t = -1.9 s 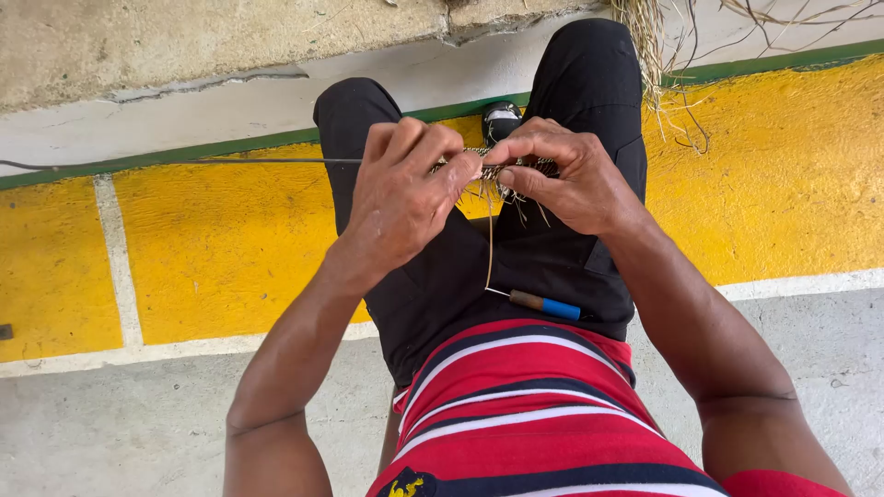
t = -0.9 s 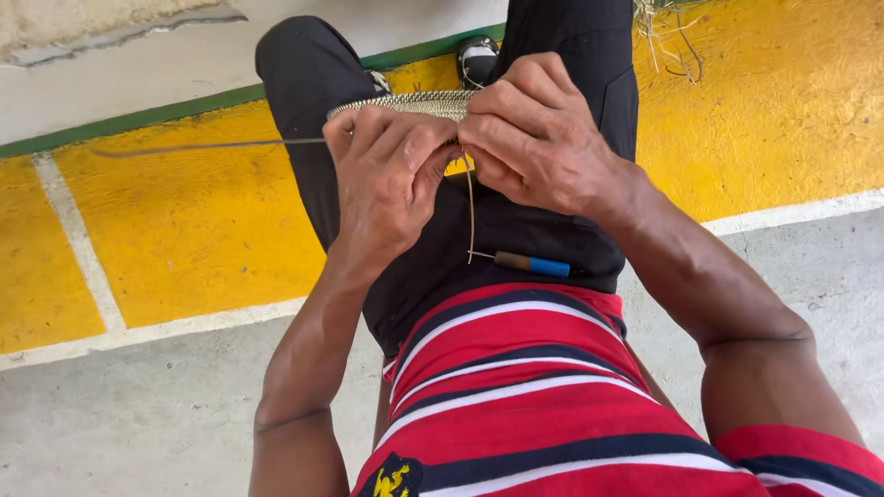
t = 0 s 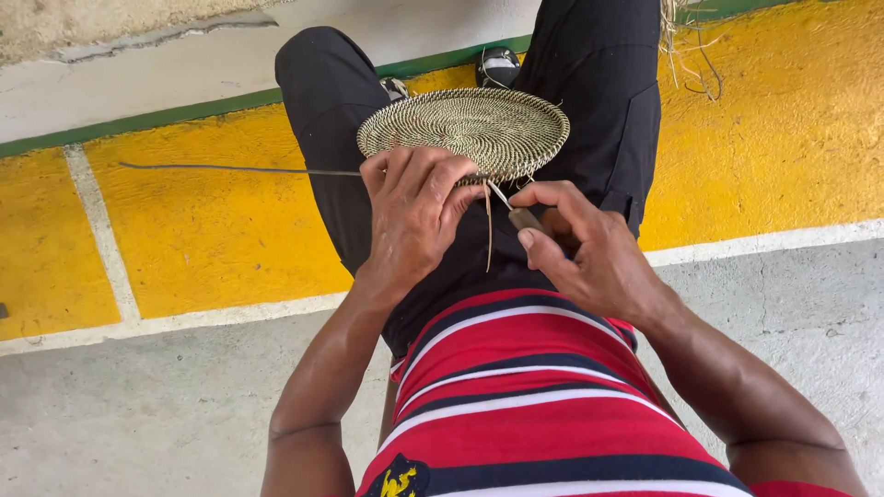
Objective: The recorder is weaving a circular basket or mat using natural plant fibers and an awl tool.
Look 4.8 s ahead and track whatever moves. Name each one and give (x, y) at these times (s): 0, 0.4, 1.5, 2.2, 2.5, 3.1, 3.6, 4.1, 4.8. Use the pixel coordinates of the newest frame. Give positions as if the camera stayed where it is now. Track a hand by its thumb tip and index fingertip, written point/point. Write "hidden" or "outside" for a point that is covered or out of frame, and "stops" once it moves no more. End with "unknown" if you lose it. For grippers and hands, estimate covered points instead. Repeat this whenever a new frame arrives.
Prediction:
round woven basket: (464, 134) (461, 132) (446, 123) (438, 139) stops
blue-handled awl: (528, 225) (521, 224) (518, 223) (515, 262) stops
small wooden-handled knife: hidden hidden hidden outside outside outside (538, 38) (599, 139) (715, 179)
long pale fiber strand: hidden hidden hidden hidden hidden hidden hidden (389, 103) (316, 87)
left hand: (485, 190)/(472, 163) (488, 195)/(477, 172) (486, 199)/(476, 188) (459, 242)/(459, 200) (447, 208)/(441, 172) (436, 196)/(429, 171) (390, 76)/(392, 53) (287, 64)/(300, 91) (277, 70)/(295, 70)
right hand: (528, 234)/(526, 193) (523, 233)/(515, 206) (512, 221)/(510, 199) outside outside outside (475, 19)/(472, 22) (542, 153)/(546, 158) (674, 172)/(666, 172)

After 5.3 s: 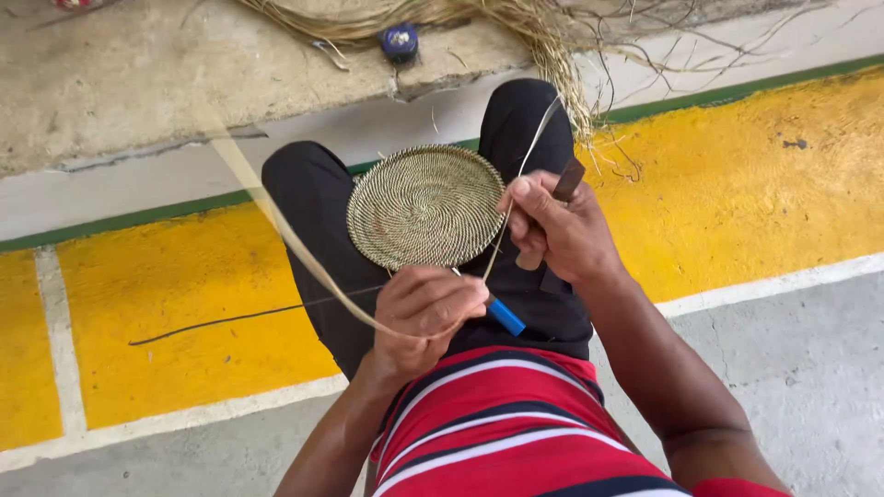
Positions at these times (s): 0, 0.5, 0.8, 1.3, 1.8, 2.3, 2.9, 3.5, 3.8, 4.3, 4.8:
small wooden-handled knife: (559, 196) (537, 216) (505, 233) (489, 248) (492, 253) (501, 259) (514, 253) (547, 220) (624, 167) (722, 117) (511, 200)
long pale fiber strand: (486, 279) (486, 243) (477, 235) (497, 227) (499, 236) (503, 252) (494, 267) (487, 254) (486, 264) (429, 263) (444, 244)
left hand: (486, 310)/(484, 295) (467, 251)/(481, 260) (467, 246)/(465, 239) (478, 264)/(476, 254) (481, 268)/(482, 264) (486, 276)/(485, 278) (485, 282)/(485, 283) (477, 269)/(476, 267) (448, 300)/(449, 295) (341, 323)/(342, 317) (431, 267)/(424, 259)
right hand: (522, 184)/(509, 206) (500, 224)/(482, 217) (510, 239)/(498, 244) (497, 256)/(488, 237) (501, 259)/(494, 243) (512, 262)/(505, 247) (525, 258)/(514, 234) (523, 242)/(512, 223) (613, 112)/(597, 136) (777, 33)/(750, 50) (476, 205)/(453, 202)

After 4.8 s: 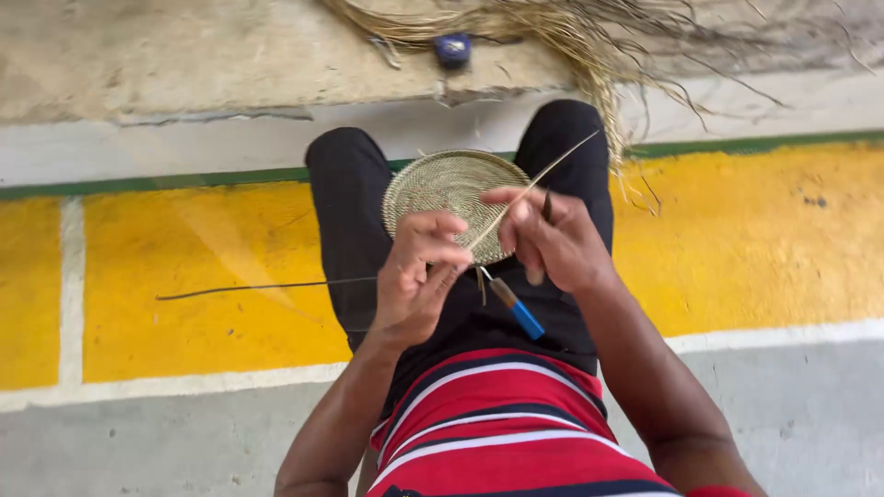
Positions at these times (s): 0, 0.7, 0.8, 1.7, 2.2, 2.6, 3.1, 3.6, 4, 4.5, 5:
small wooden-handled knife: (546, 210) (541, 221) (540, 223) (528, 243) (543, 236) (607, 205) (508, 257) (516, 224) (514, 222) (498, 250) (532, 250)
long pale fiber strand: (477, 243) (422, 355) (492, 222) (508, 264) (511, 266) (496, 270) (488, 270) (365, 428) (363, 434) (380, 395) (466, 267)
left hand: (463, 263)/(458, 253) (494, 245)/(505, 251) (482, 235)/(494, 247) (491, 270)/(497, 295) (489, 277)/(494, 301) (477, 285)/(482, 309) (474, 284)/(475, 292) (472, 270)/(472, 272) (471, 281)/(469, 281) (460, 270)/(460, 284) (457, 283)/(457, 298)
right hand: (512, 210)/(488, 206) (525, 215)/(508, 212) (539, 222)/(520, 223) (530, 249)/(530, 227) (541, 240)/(545, 218) (622, 180)/(627, 170) (508, 258)/(506, 249) (525, 220)/(510, 193) (522, 224)/(515, 213) (501, 252)/(486, 225) (521, 215)/(510, 215)

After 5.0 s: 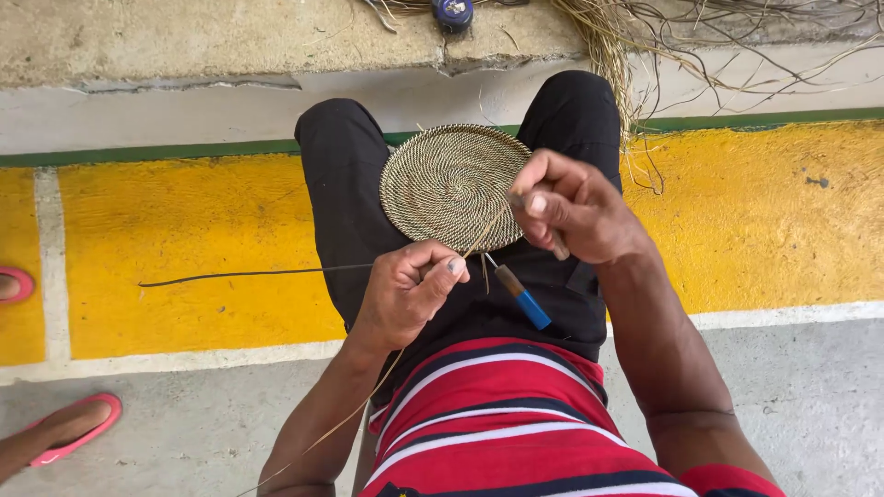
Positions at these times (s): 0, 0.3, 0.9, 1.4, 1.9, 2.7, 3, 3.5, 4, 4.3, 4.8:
round woven basket: (457, 189) (457, 189) (457, 189) (457, 189) (457, 189) (457, 189) (457, 187) (460, 185) (489, 221) (482, 218) (470, 219)
blue-handled awl: (521, 294) (521, 294) (521, 294) (521, 294) (521, 294) (521, 294) (521, 294) (539, 324) (535, 338) stops
small wooden-handled knife: (541, 231) (567, 106) (456, 160) (456, 169) (542, 56) hidden hidden hidden hidden hidden hidden
long pale fiber strand: (470, 248) (451, 235) (428, 216) (426, 218) (423, 225) (394, 293) (530, 245) (418, 266) (666, 142) (582, 272) (546, 296)
left hand: (459, 265)/(459, 280) (435, 250)/(444, 270) (427, 227)/(428, 241) (426, 231)/(425, 243) (414, 244)/(420, 245) (400, 182)/(397, 165) (483, 264)/(472, 248) (480, 248)/(468, 236) (485, 237)/(468, 232) (476, 230)/(466, 222) (477, 269)/(471, 240)
right hand: (532, 193)/(518, 191) (549, 44)/(545, 38) (457, 168)/(450, 152) (458, 176)/(447, 159) (508, 63)/(501, 68) (817, 137)/(782, 181) (536, 266)/(534, 268) (524, 300)/(522, 297) (535, 261)/(548, 258) (529, 257)/(540, 255) (525, 263)/(534, 260)

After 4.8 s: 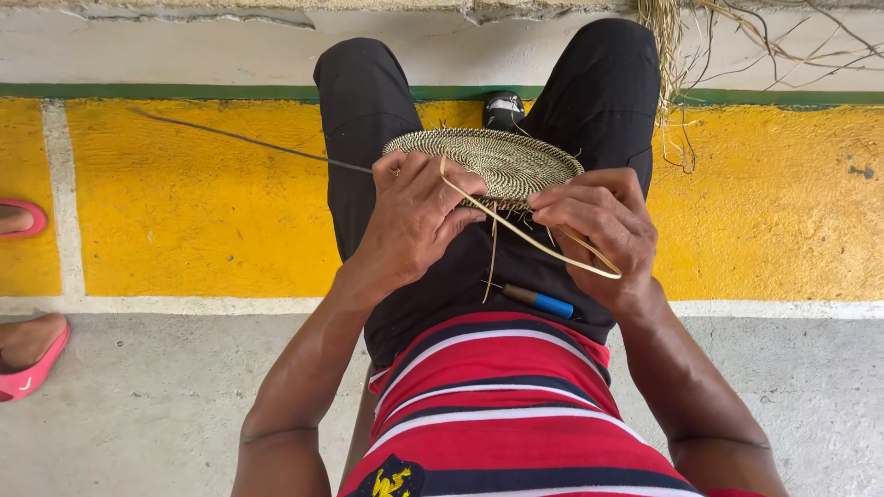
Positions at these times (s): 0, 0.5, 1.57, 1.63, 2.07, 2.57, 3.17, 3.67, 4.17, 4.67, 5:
round woven basket: (483, 166) (483, 162) (467, 163) (471, 168) (472, 156) (480, 157) (468, 157) (468, 157) (468, 156) (474, 155) (483, 160)
long pale fiber strand: (552, 251) (490, 283) (469, 330) (471, 306) (491, 225) (540, 116) (593, 146) (595, 141) (601, 170) (570, 200) (513, 177)
left hand: (486, 222)/(483, 190) (487, 209)/(489, 183) (478, 221)/(482, 204) (480, 220)/(483, 204) (482, 213)/(491, 197) (489, 206)/(491, 184) (498, 208)/(499, 173) (497, 208)/(503, 173) (495, 208)/(505, 173) (498, 212)/(503, 181) (500, 219)/(499, 194)
right hand: (535, 217)/(545, 212) (516, 216)/(519, 205) (498, 198)/(492, 195) (503, 166)/(498, 166) (492, 147)/(514, 164) outside (512, 205)/(520, 199) (504, 198)/(514, 190) (504, 199)/(509, 190) (518, 195)/(520, 178) (497, 108)/(527, 122)

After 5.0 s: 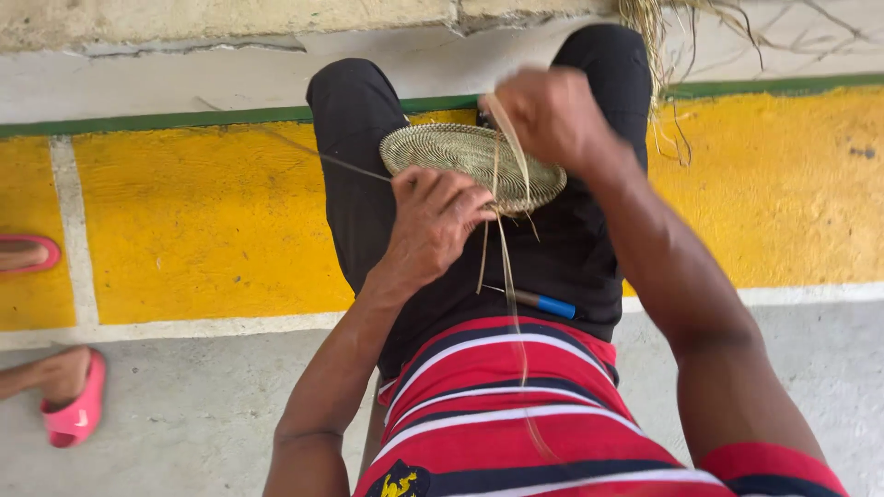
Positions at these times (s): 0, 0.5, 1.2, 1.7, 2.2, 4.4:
long pale fiber strand: (504, 179) (505, 242) (499, 184) (517, 138) (500, 134) hidden
left hand: (493, 221)/(491, 197) (488, 215)/(485, 193) (482, 220)/(482, 195) (484, 211)/(485, 189) (486, 217)/(484, 194) (488, 202)/(482, 176)
right hand: (483, 114)/(513, 126) (479, 149)/(511, 161) (527, 115)/(501, 156) (485, 82)/(510, 100) (487, 15)/(513, 47) unknown

